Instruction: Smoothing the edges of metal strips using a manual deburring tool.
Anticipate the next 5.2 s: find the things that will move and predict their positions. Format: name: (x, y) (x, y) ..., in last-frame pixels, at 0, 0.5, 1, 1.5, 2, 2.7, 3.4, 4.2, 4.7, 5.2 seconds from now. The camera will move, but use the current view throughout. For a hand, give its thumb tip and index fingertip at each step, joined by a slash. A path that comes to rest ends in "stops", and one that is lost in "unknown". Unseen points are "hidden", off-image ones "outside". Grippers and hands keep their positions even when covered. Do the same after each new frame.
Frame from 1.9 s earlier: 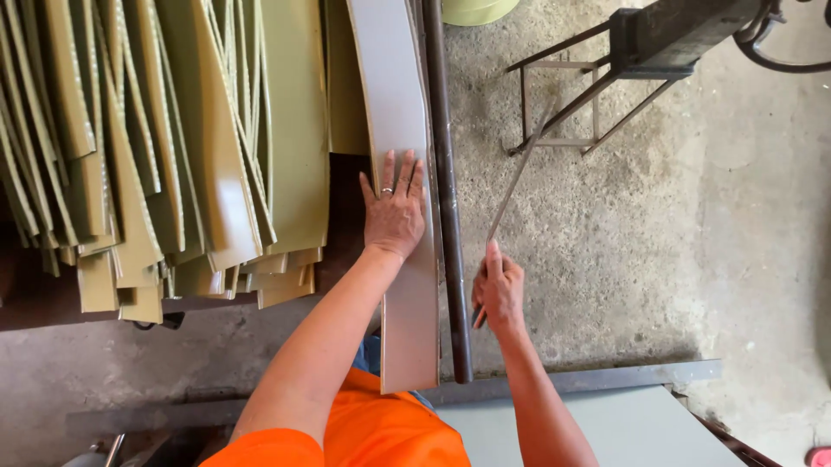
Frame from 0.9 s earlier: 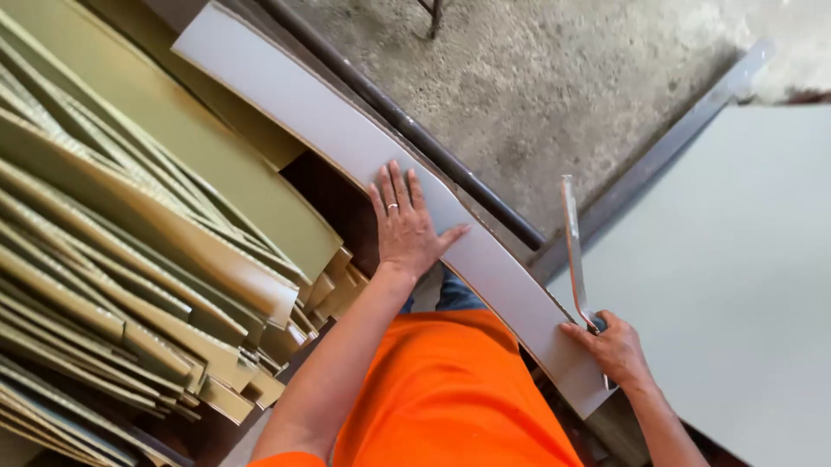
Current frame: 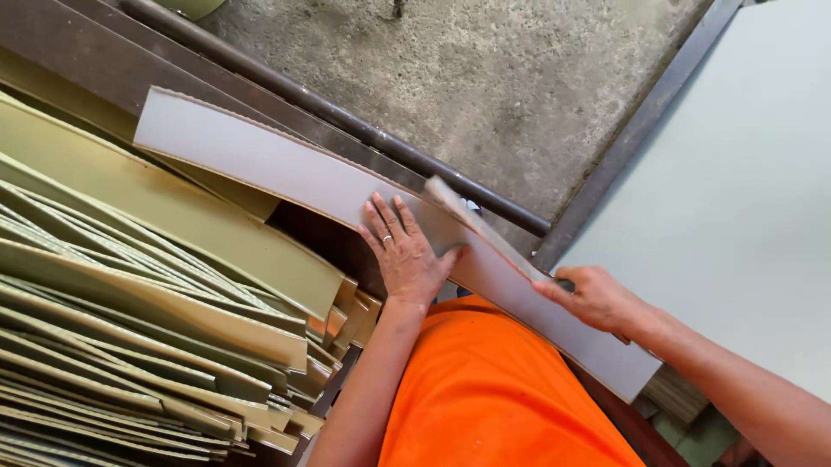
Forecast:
long curved grey metal strip: (418, 221) (415, 221) (414, 227) (433, 238) (437, 240) (442, 237) (445, 247) (437, 240) (444, 247) (466, 258)
flat steel bar tool with dark grip: (506, 250) (532, 194) (505, 242) (493, 212) (484, 231) (511, 215) (483, 162) (472, 130) (476, 131) (534, 236)
left hand: (465, 250)/(392, 197) (468, 251)/(389, 200) (467, 257)/(389, 203) (433, 233)/(354, 186) (436, 243)/(360, 183) (450, 248)/(379, 182) (408, 212)/(321, 156) (409, 211)/(318, 154) (410, 217)/(322, 163) (442, 238)/(358, 190)
right hand: (543, 281)/(556, 278) (550, 240)/(565, 241) (538, 274)/(556, 272) (523, 247)/(540, 249) (517, 258)/(538, 261) (533, 223)/(551, 244) (510, 199)/(527, 213) (486, 173)/(508, 200) (503, 165)/(510, 186) (543, 220)/(539, 243)

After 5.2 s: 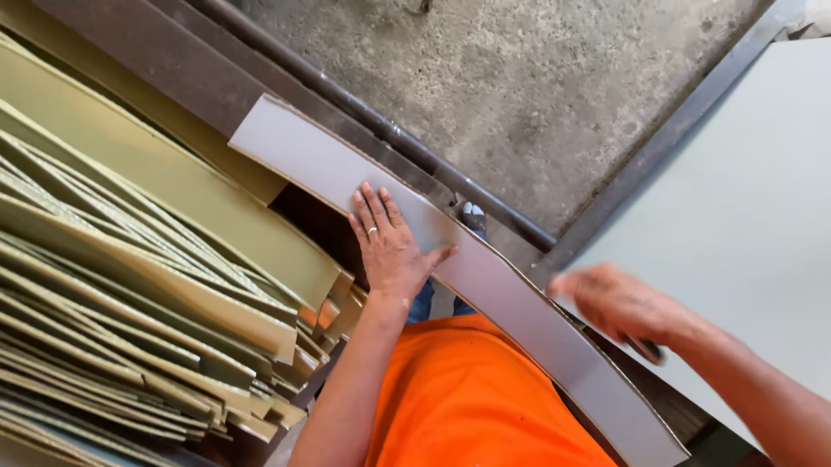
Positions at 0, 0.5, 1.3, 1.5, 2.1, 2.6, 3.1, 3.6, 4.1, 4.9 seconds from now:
long curved grey metal strip: (478, 275) (479, 280) (472, 282) (467, 276) (466, 272) (450, 252) (446, 249) (448, 251) (452, 250) (455, 255)
flat steel bar tool with dark grip: (552, 266) (557, 252) (518, 198) (521, 175) (450, 161) (454, 90) (438, 97) (404, 113) (382, 148) (391, 83)
left hand: (455, 250)/(377, 189) (456, 251)/(375, 188) (411, 210)/(325, 136) (411, 210)/(324, 135) (413, 210)/(327, 137) (386, 183)/(295, 102) (388, 181)/(298, 104) (393, 185)/(300, 111) (392, 185)/(303, 110) (396, 190)/(307, 113)
right hand: (566, 253)/(555, 273) (561, 270)/(556, 284) (534, 246)/(529, 255) (527, 228)/(515, 233) (468, 208)/(468, 223) (475, 166)/(469, 183) (469, 158)/(463, 176) (429, 172)/(443, 189) (417, 149)/(429, 173) (417, 139)/(434, 150)

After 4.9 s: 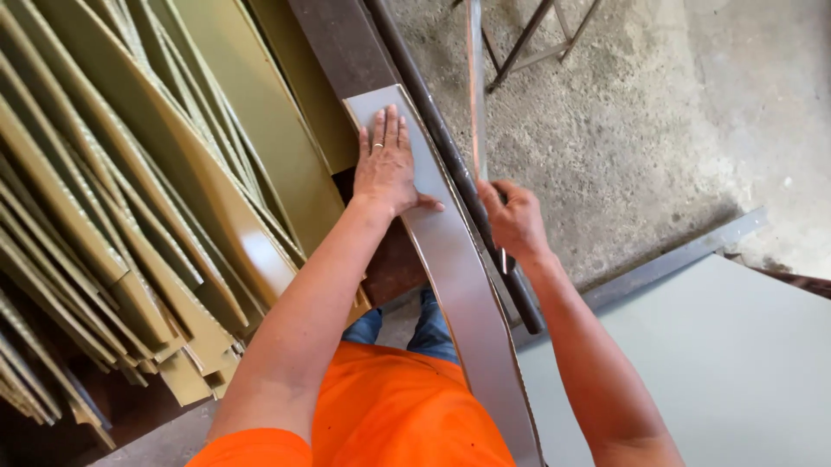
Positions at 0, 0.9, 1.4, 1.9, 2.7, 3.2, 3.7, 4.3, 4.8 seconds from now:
long curved grey metal strip: (467, 292) (477, 269) (378, 136) (374, 127) (372, 128) (373, 114) (385, 127) (385, 133) (395, 154)
flat steel bar tool with dark grip: (478, 130) (590, 279) (473, 183) (456, 283) (485, 191) (489, 203) (464, 202) (488, 172) (474, 183)
left hand: (441, 215)/(397, 116) (437, 255)/(421, 252) (405, 210)/(397, 203) (402, 213)/(399, 228) (418, 232)/(407, 245) (423, 173)/(404, 140) (429, 192)/(414, 160) (433, 197)/(413, 166) (434, 206)/(387, 182)
right hand: (480, 183)/(481, 198) (538, 331)/(556, 336) (478, 248)/(495, 239) (483, 343)/(494, 327) (508, 269)/(512, 280) (511, 264)/(515, 287) (501, 254)/(515, 267) (522, 253)/(527, 265) (503, 239)/(512, 243)

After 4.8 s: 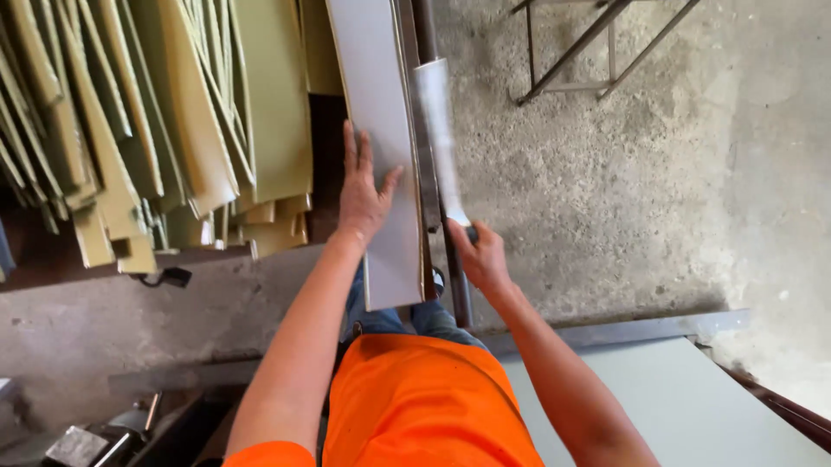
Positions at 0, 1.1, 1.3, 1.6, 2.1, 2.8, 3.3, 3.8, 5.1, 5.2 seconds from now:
long curved grey metal strip: (377, 104) (371, 110) (368, 102) (368, 103) (355, 98) (356, 90) (351, 93) (346, 79) (353, 79) (354, 82)
flat steel bar tool with dark grip: (444, 162) (448, 209) (457, 241) (426, 276) (470, 258) (413, 269) (439, 261) (416, 280) (416, 215) (422, 200)
left hand: (399, 170)/(360, 128) (393, 169)/(334, 138) (382, 164)/(352, 170) (379, 153)/(347, 159) (375, 181)/(350, 181) (371, 184)/(345, 183) (370, 181)/(347, 184) (369, 181)/(349, 185) (381, 223)/(362, 126) (381, 225)/(363, 127)
right hand: (453, 225)/(463, 237) (463, 271)/(479, 284) (461, 309)/(470, 319) (421, 351)/(438, 356) (422, 353)/(428, 368) (408, 337)/(425, 349) (407, 348)/(427, 368) (406, 345)/(423, 364) (422, 283)/(438, 295) (421, 278)/(439, 292)

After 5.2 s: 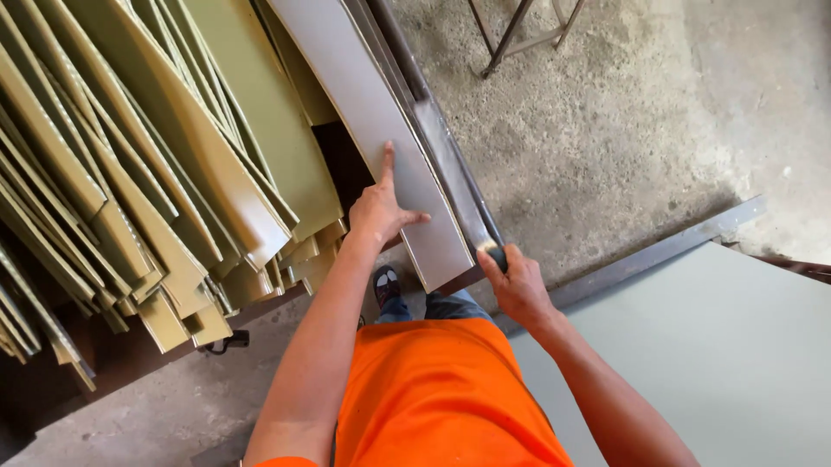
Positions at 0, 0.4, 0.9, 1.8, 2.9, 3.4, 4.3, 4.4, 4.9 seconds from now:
long curved grey metal strip: (364, 101) (366, 102) (364, 99) (347, 102) (348, 105) (371, 134) (373, 138) (374, 139) (401, 181)
flat steel bar tool with dark grip: (457, 188) (451, 184) (472, 182) (477, 112) (461, 160) (442, 217) (417, 172) (421, 150) (437, 202)
left hand: (427, 223)/(382, 140) (430, 228)/(387, 146) (430, 226)/(387, 144) (410, 215)/(363, 113) (412, 219)/(365, 120) (410, 221)/(357, 126) (399, 204)/(349, 108) (400, 205)/(349, 106) (425, 254)/(392, 161)
right hand: (483, 257)/(501, 264) (478, 253)/(499, 259) (485, 265)/(505, 272) (462, 217)/(476, 232) (459, 245)/(480, 259) (459, 274)/(483, 285) (438, 231)/(459, 239) (441, 219)/(463, 231) (455, 260)/(477, 270)

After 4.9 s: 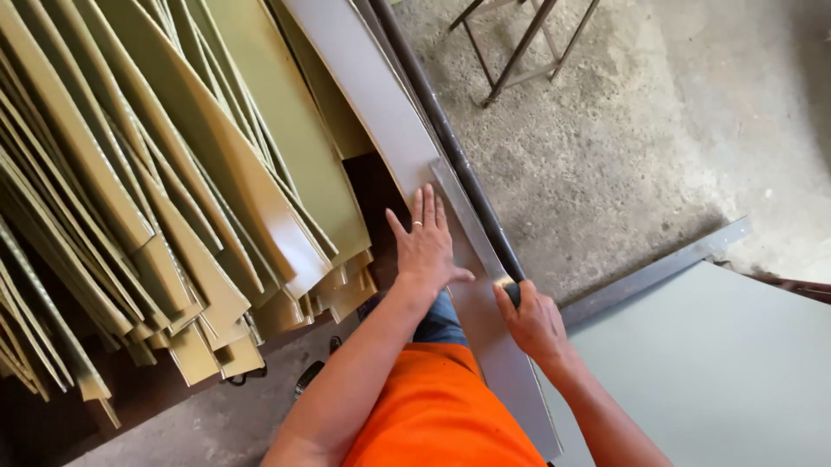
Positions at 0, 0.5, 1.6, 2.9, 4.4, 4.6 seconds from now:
long curved grey metal strip: (441, 214) (436, 213) (443, 229) (450, 251) (444, 240) (445, 239)
flat steel bar tool with dark grip: (475, 233) (531, 131) (473, 189) (487, 103) (431, 49) (413, 122)
left hand: (470, 285)/(435, 196) (441, 227)/(392, 134) (444, 229)/(392, 136) (428, 208)/(380, 114) (403, 172)/(356, 76) (402, 172)/(357, 76)
right hand: (497, 290)/(517, 298) (516, 239)/(530, 255) (492, 265)/(514, 278) (485, 214)/(502, 228) (447, 139)/(466, 152) (439, 179)/(461, 181)

